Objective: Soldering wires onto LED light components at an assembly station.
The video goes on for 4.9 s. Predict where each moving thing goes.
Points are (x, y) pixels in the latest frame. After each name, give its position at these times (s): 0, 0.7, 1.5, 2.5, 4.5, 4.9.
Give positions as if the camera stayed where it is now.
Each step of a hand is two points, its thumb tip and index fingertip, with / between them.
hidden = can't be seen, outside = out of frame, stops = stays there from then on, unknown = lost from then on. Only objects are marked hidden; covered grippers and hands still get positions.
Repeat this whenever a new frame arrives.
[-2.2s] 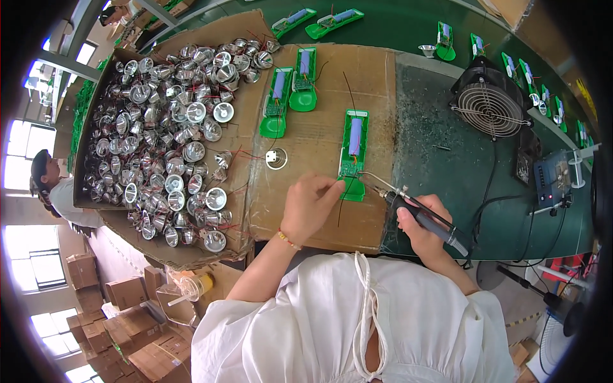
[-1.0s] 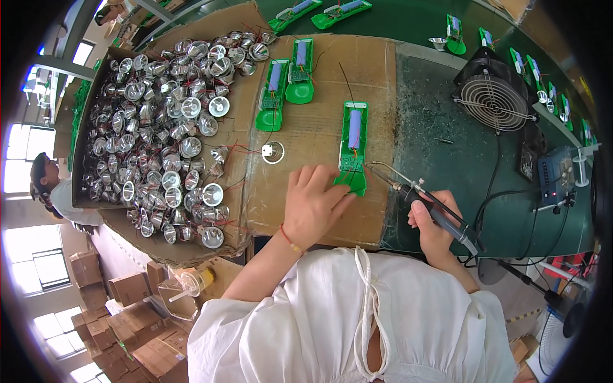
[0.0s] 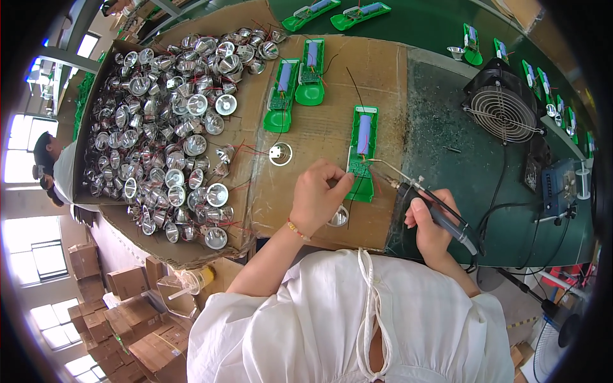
soldering iron: (439, 214) (468, 211) (464, 205) (461, 221) (442, 218) (442, 219)
green lamp housing with battery: (363, 151) (368, 145) (465, 39) stops
green lamp housing with battery: (310, 71) (310, 71) (350, 123) (373, 145) stops
silver LED reflector cup: (337, 216) (349, 211) (446, 45) stops
silver LED reflector cup: (280, 153) (280, 153) hidden (315, 190) (344, 205) (344, 205)
left hand: (349, 175)/(343, 181) (352, 171)/(345, 175) (373, 94)/(370, 74) (326, 173)/(326, 168) (359, 174)/(355, 174) (361, 173)/(356, 174)
right hand: (414, 199)/(421, 198) (451, 193)/(456, 191) (447, 184)/(450, 184) (445, 204)/(451, 201) (417, 200)/(423, 200) (417, 202)/(425, 200)

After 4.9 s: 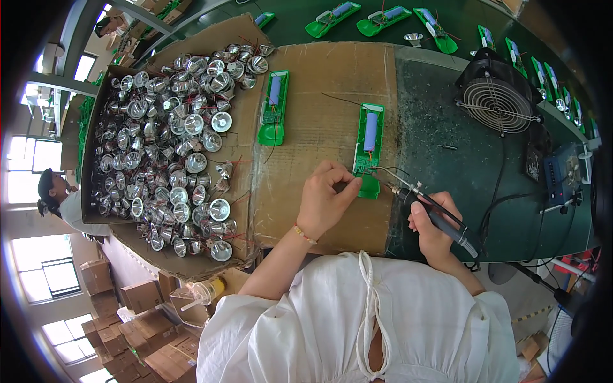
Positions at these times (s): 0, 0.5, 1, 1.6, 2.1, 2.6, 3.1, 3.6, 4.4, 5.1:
soldering iron: (441, 218) (456, 219) (467, 200) (461, 210) (465, 187) (471, 194) (451, 218) (440, 216) stops
green lamp housing with battery: (368, 149) (367, 149) (333, 49) (323, 12) stops
green lamp housing with battery: (383, 21) (383, 21) (383, 21) (405, 18) (363, 127) (360, 145) stops
silver LED reflector cup: (342, 212) (342, 212) (326, 105) (308, 31) stops
silver LED reflector cup: hidden hidden hidden hidden hidden hidden (273, 180) (330, 208) (338, 208) hidden
left hand: (357, 179)/(352, 180) (355, 179)/(350, 180) (319, 78)/(320, 86) (397, 31)/(386, 12) (369, 165)/(349, 140) (235, 153)/(232, 152) (279, 161)/(284, 159) (338, 184)/(334, 180) (351, 175)/(346, 177) (350, 177)/(347, 179)
right hand: (414, 203)/(422, 201) (437, 204)/(447, 195) (449, 182)/(456, 180) (436, 191)/(445, 191) (451, 172)/(453, 171) (453, 169)/(456, 171) (424, 201)/(432, 194) (416, 203)/(424, 197) (413, 200)/(421, 195) (410, 198)/(418, 193)

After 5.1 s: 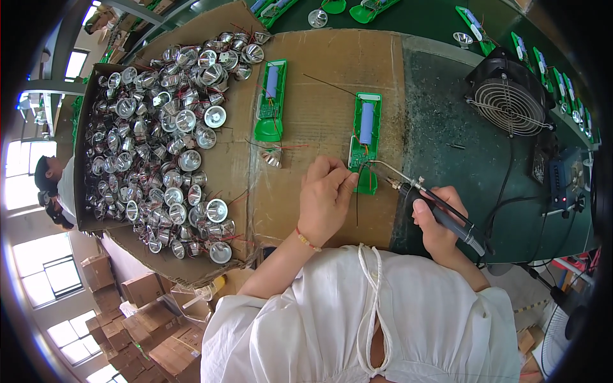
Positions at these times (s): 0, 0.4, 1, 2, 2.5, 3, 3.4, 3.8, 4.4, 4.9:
soldering iron: (443, 216) (443, 216) (441, 211) (471, 203) (455, 197) (470, 192) (474, 204) (477, 219) (445, 213) (457, 211)
green lamp housing with battery: (364, 142) (364, 142) (364, 142) (400, 94) (466, 25) stops
green lamp housing with battery: (374, 8) (374, 8) (374, 8) (374, 8) (402, 4) (379, 135) (375, 141) stops
silver LED reflector cup: hidden hidden (348, 206) (383, 156) (443, 34) stops
left hand: (353, 176)/(350, 177) (353, 174)/(349, 177) (352, 169)/(349, 175) (372, 131)/(366, 135) (394, 27)/(380, 6) (363, 174)/(336, 149) (262, 156)/(254, 167) (271, 150)/(275, 150) (362, 165)/(352, 168) (362, 164)/(352, 167)
right hand: (416, 201)/(424, 195) (416, 200)/(424, 196) (416, 195)/(423, 191) (454, 184)/(458, 184) (437, 180)/(443, 182) (453, 173)/(457, 176) (456, 178)/(459, 178) (456, 193)/(460, 192) (419, 194)/(426, 191) (433, 193)/(439, 191)

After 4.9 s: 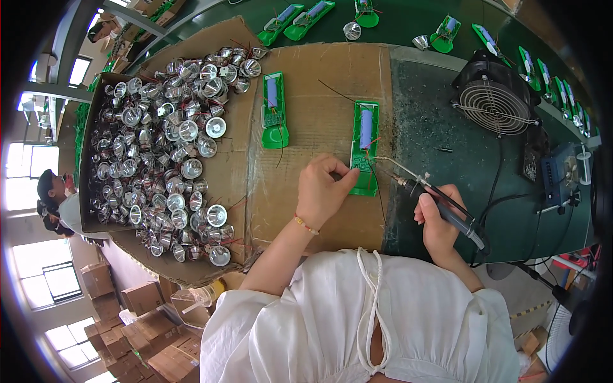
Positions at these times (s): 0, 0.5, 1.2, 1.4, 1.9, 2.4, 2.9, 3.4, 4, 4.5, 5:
soldering iron: (445, 211) (443, 214) (440, 218) (440, 217) (437, 217) (445, 213) (465, 208) (456, 208) (457, 203) (462, 196) (469, 189)
green lamp housing with battery: (364, 147) (364, 147) (364, 147) (364, 147) (364, 147) (364, 145) (394, 94) (452, 29) stops
green lamp housing with battery: (308, 19) (308, 19) (308, 19) (308, 19) (308, 19) (308, 19) (308, 19) (308, 19) (361, 62) (341, 165) (341, 165)
silver LED reflector cup: hidden (331, 191) (336, 199) hidden hidden hidden (364, 146) (426, 38) stops
left hand: (353, 170)/(344, 174) (319, 209)/(331, 192) (352, 193)/(349, 190) (354, 183)/(348, 183) (354, 183)/(348, 183) (354, 184)/(348, 185) (362, 124)/(354, 131) (411, 26)/(400, 22) (348, 100)/(345, 63) (181, 124)/(159, 135) (231, 149)/(213, 143)

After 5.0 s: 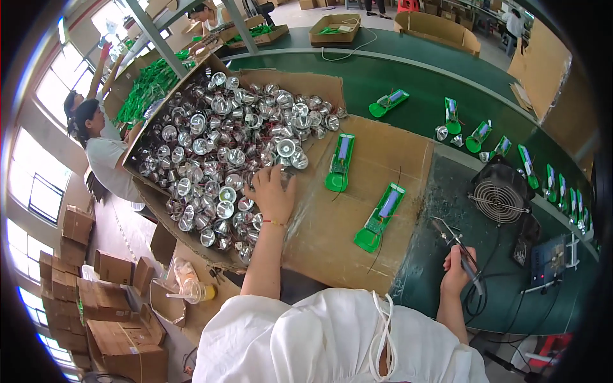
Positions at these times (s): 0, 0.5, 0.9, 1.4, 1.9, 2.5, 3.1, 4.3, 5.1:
soldering iron: (466, 265) (465, 269) (463, 272) (430, 283) (419, 275) (427, 280) (423, 281) (434, 282) (446, 279)
green lamp housing with battery: (380, 217) (380, 217) (380, 217) (380, 217) (380, 217) (380, 217) (380, 217) (386, 217) (460, 134)
silver LED reflector cup: (299, 160) (308, 178) (316, 193) hidden hidden hidden hidden hidden (446, 151)
left hand: (293, 180)/(281, 168) (314, 158)/(314, 154) (318, 176)/(319, 171) (358, 232)/(353, 234) (361, 234)/(357, 236) (361, 233)/(357, 235) (367, 240)/(364, 239) (364, 240)/(361, 240) (444, 143)/(439, 140)
right hand: (455, 246)/(456, 250) (454, 249)/(455, 253) (454, 251)/(456, 254) (415, 267)/(421, 266) (403, 258)/(408, 261) (410, 262)/(415, 264) (406, 264)/(411, 267) (416, 263)/(421, 264) (436, 260)/(438, 264)

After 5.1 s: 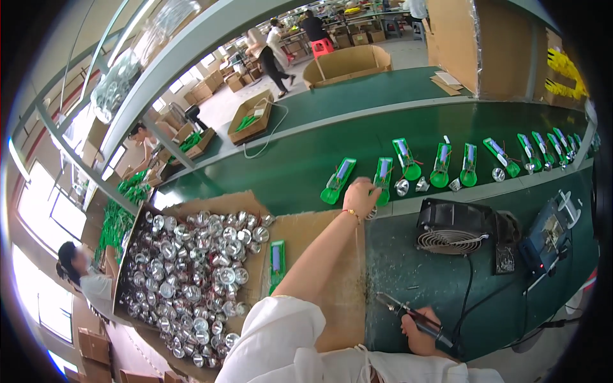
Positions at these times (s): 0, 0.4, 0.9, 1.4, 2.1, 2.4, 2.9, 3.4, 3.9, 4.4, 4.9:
soldering iron: (424, 326) (423, 325) (428, 318) (431, 314) (443, 307) (441, 297) (446, 307) (440, 315) (432, 326) (384, 341) (382, 343)
green lamp housing with battery: (338, 180) (340, 184) (326, 305) stops
silver LED reflector cup: hidden hidden hidden hidden (279, 330) (290, 323) (292, 330) (295, 337) (290, 330) hidden hidden
left hand: (376, 191)/(371, 190) (340, 198)/(339, 174) (308, 338)/(289, 313) (269, 320)/(252, 305) (288, 333)/(284, 320) (294, 323)/(277, 311) (313, 333)/(301, 325) (276, 343)/(280, 331) (302, 322)/(300, 321) (317, 322)/(314, 322) (319, 321)/(316, 321)
right hand: (405, 314)/(411, 315) (403, 315)/(409, 314) (409, 307)/(413, 308) (411, 302)/(414, 305) (423, 295)/(425, 298) (429, 288)/(430, 295) (428, 294)/(429, 298) (422, 301)/(424, 301) (410, 314)/(413, 310) (361, 335)/(369, 332) (361, 335)/(369, 335)

